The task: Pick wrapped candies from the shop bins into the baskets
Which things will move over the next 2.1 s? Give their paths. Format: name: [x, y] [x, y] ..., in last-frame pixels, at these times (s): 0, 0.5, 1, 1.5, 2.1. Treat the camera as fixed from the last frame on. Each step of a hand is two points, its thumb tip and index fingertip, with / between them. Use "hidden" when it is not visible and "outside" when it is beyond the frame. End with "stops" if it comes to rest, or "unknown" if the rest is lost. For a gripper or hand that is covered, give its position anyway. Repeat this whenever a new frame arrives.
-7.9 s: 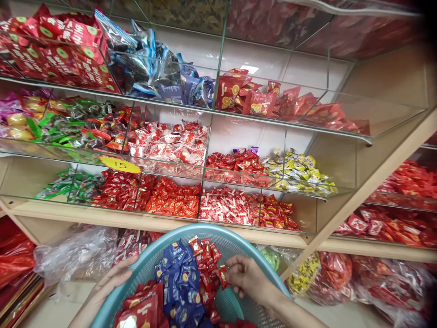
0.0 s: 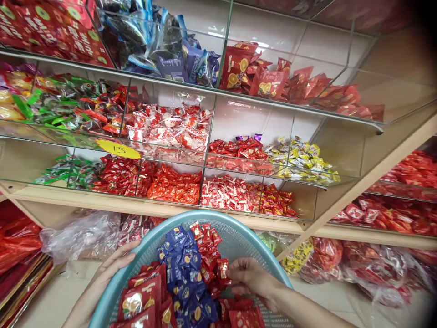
small red wrapped candy: [223, 269] [224, 265] [227, 256] hidden hidden
right hand: [224, 271]/[231, 273] [226, 266]/[229, 267] [227, 253]/[233, 254] [229, 263]/[236, 271] [234, 281]/[241, 287]

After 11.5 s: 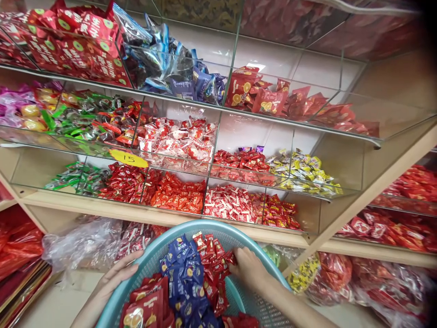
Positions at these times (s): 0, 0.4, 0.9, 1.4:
right hand: [234, 264]/[234, 261] [227, 260]/[229, 257] [224, 254]/[230, 257] [227, 258]/[230, 255]

